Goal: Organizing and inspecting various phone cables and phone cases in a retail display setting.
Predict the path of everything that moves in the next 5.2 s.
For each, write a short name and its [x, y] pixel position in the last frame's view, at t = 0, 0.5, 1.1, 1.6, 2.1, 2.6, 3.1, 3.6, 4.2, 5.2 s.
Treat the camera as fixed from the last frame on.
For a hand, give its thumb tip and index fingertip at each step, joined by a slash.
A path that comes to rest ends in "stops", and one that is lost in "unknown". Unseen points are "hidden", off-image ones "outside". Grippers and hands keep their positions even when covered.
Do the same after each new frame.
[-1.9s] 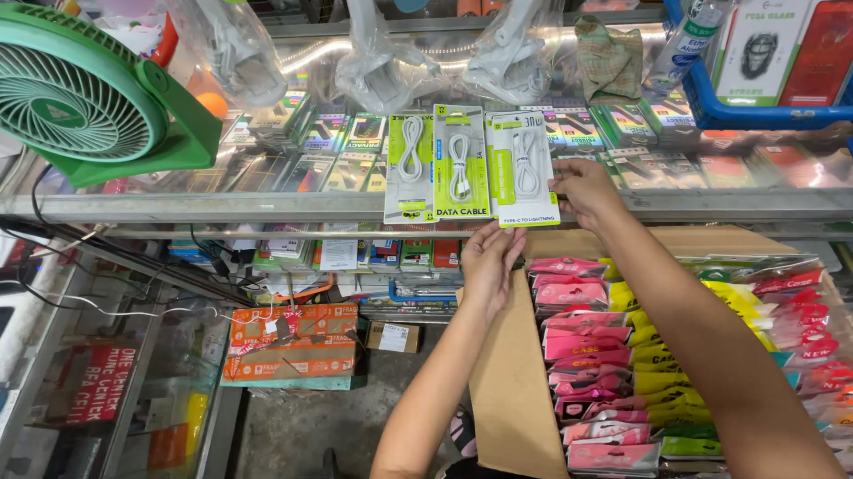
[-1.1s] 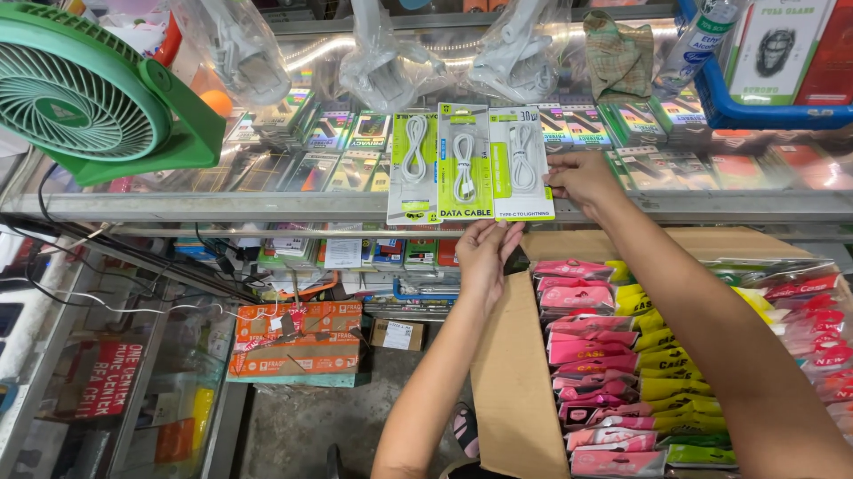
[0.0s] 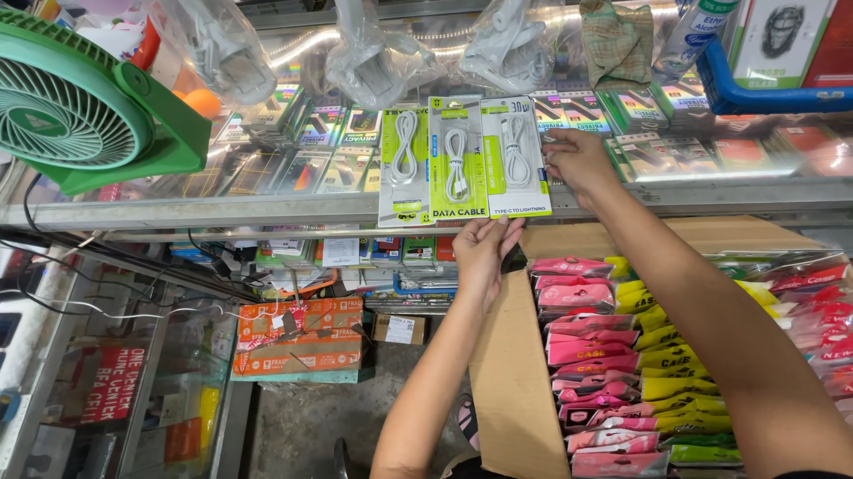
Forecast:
30W Type-C to Lightning cable pack: [514, 157] [516, 156] [514, 175] stops
lime green data cable pack: hidden hidden hidden hidden hidden [803, 293] [835, 304] outside outside [775, 421]
left hand: [503, 218]/[505, 214] [501, 217]/[505, 213] [524, 248]/[503, 231] [731, 315]/[727, 295] [725, 310]/[716, 282] [786, 309]/[786, 292] [814, 304]/[817, 303] outside outside/[803, 384] [799, 466]/[726, 386]
right hand: [549, 156]/[546, 132] [549, 160]/[548, 133] [587, 161]/[589, 144] [756, 262]/[757, 249] [777, 293]/[772, 280] [832, 298]/[812, 287] outside/[852, 298] outside outside [803, 453]/[790, 412]

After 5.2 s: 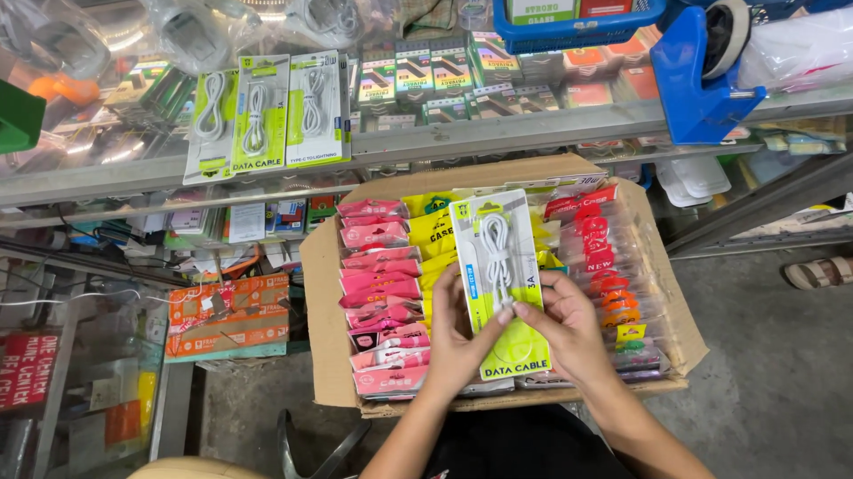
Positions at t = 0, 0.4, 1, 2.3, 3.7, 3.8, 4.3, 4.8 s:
lime green data cable pack: [501, 285] [517, 310] [516, 350] [518, 326] [415, 288] [384, 286] [298, 248] [258, 181]
left hand: [506, 314]/[462, 260] [510, 335]/[474, 252] [520, 326]/[505, 281] [480, 280]/[493, 257] [391, 274]/[379, 241] [365, 275]/[348, 240] [317, 310]/[271, 245] [229, 270]/[199, 206]
right hand: [522, 308]/[523, 280] [524, 323]/[540, 249] [545, 302]/[547, 252] [540, 303]/[542, 263] [481, 336]/[465, 290] [452, 328]/[438, 291] [349, 297]/[343, 263] [300, 236]/[300, 202]

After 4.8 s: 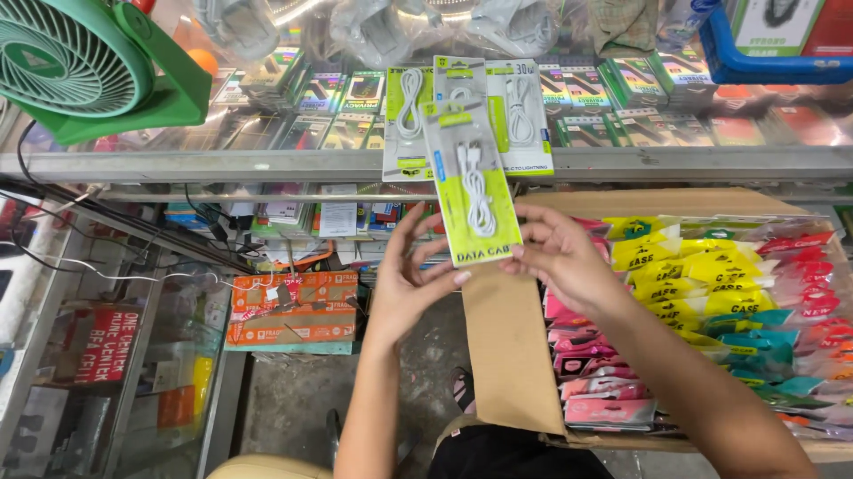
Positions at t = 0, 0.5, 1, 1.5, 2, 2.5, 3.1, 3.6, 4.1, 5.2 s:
lime green data cable pack: [472, 184] [457, 96] [473, 87] [477, 93] [447, 114] [444, 118] [442, 120] [441, 119] [442, 118] [452, 120]
left hand: [462, 278]/[422, 205] [386, 183]/[375, 152] [400, 159]/[409, 133] [400, 155]/[405, 140] [412, 166]/[410, 153] [414, 172]/[408, 149] [429, 176]/[417, 153] [432, 181]/[419, 155] [436, 181]/[417, 156] [663, 267]/[670, 239]
right hand: [517, 247]/[510, 210] [485, 161]/[490, 133] [496, 149]/[500, 128] [498, 154]/[504, 132] [474, 162]/[475, 142] [473, 163]/[474, 145] [471, 164]/[472, 146] [469, 166]/[473, 143] [467, 168]/[474, 142] [757, 213]/[760, 211]

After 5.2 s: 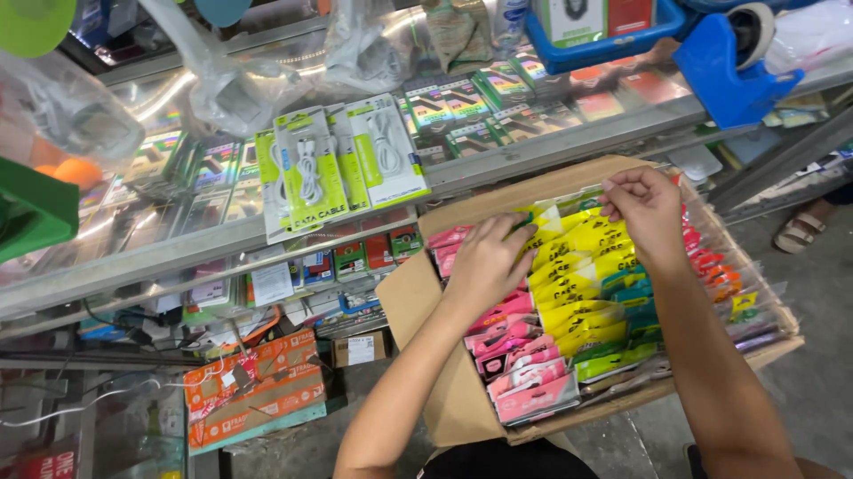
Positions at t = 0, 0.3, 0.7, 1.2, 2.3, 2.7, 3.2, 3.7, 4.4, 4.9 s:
white Alibaba cable pack: hidden [577, 207] [578, 207] [603, 188] [685, 185] [628, 216] [613, 217] [602, 234] [609, 244] [608, 280]
left hand: [532, 254]/[531, 228] [563, 228]/[563, 198] [556, 215]/[568, 202] [583, 181]/[588, 173] [619, 240]/[613, 225] [594, 265]/[590, 254] [630, 273]/[585, 238] [618, 279]/[582, 255] [626, 307]/[563, 228] [626, 303]/[566, 244]
right hand: [607, 184]/[611, 182] [591, 204]/[589, 190] [591, 205]/[589, 199] [615, 175]/[619, 162] [675, 229]/[674, 194] [643, 264]/[653, 221] [639, 277]/[638, 211] [625, 281]/[625, 235] [631, 308]/[645, 231] [628, 300]/[634, 259]

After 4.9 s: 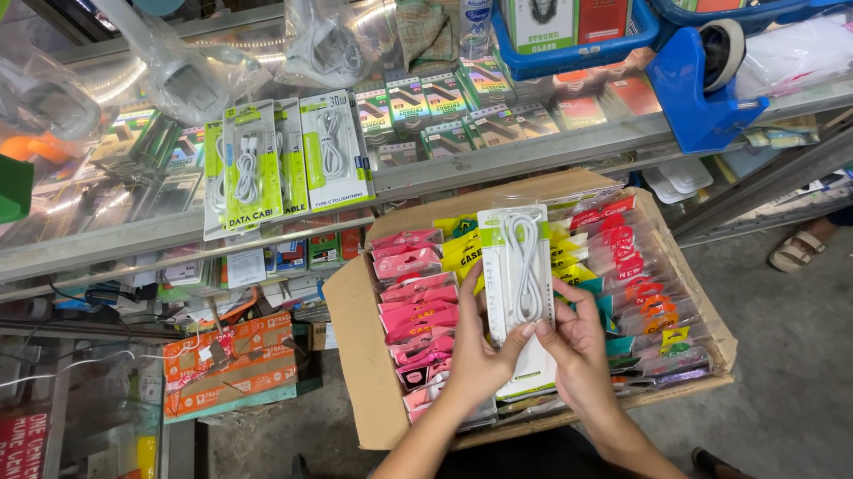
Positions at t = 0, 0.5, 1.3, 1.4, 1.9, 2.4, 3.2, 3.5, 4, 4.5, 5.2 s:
white Alibaba cable pack: [520, 302] [518, 335] [524, 325] [524, 325] [533, 348] [531, 361] [521, 372] [518, 369] [524, 354] [516, 330] [513, 323]
left hand: [532, 327]/[481, 263] [524, 373]/[481, 260] [532, 350]/[467, 269] [532, 350]/[475, 270] [534, 346]/[509, 301] [541, 350]/[513, 315] [512, 321]/[518, 297] [493, 305]/[509, 290] [501, 306]/[513, 291] [505, 317]/[479, 279] [503, 312]/[486, 280]
right hand: [538, 322]/[551, 281] [534, 373]/[555, 262] [544, 354]/[561, 264] [544, 351]/[553, 272] [548, 348]/[555, 262] [545, 312]/[535, 265] [562, 305]/[563, 290] [568, 354]/[532, 351] [569, 381]/[532, 382] [531, 364]/[542, 345] [547, 350]/[539, 326]

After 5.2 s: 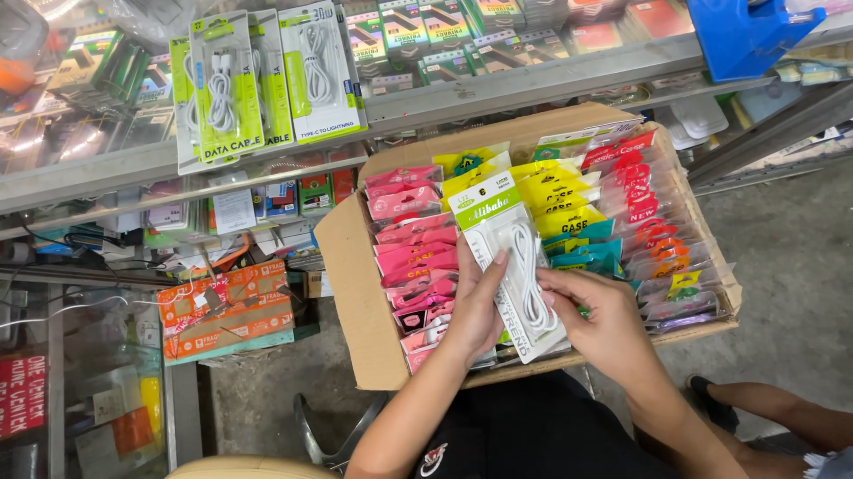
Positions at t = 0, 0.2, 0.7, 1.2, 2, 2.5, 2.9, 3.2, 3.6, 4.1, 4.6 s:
white Alibaba cable pack: [513, 266] [514, 268] [513, 269] [513, 271] [512, 264] [523, 261] [520, 260] [517, 263] [505, 266] [438, 233] [329, 120]
left hand: [503, 255]/[486, 224] [503, 255]/[486, 222] [495, 262]/[485, 223] [501, 258]/[491, 225] [506, 254]/[476, 205] [527, 307]/[471, 202] [524, 301]/[466, 202] [526, 294]/[468, 205] [511, 293]/[446, 209] [431, 273]/[381, 209] [332, 200]/[326, 173]
right hand: [547, 294]/[540, 269] [555, 287]/[546, 263] [533, 308]/[538, 254] [532, 322]/[529, 256] [549, 304]/[554, 251] [558, 301]/[557, 255] [555, 311]/[552, 265] [554, 306]/[552, 262] [551, 290]/[553, 248] [481, 254]/[467, 225] [363, 135]/[361, 115]

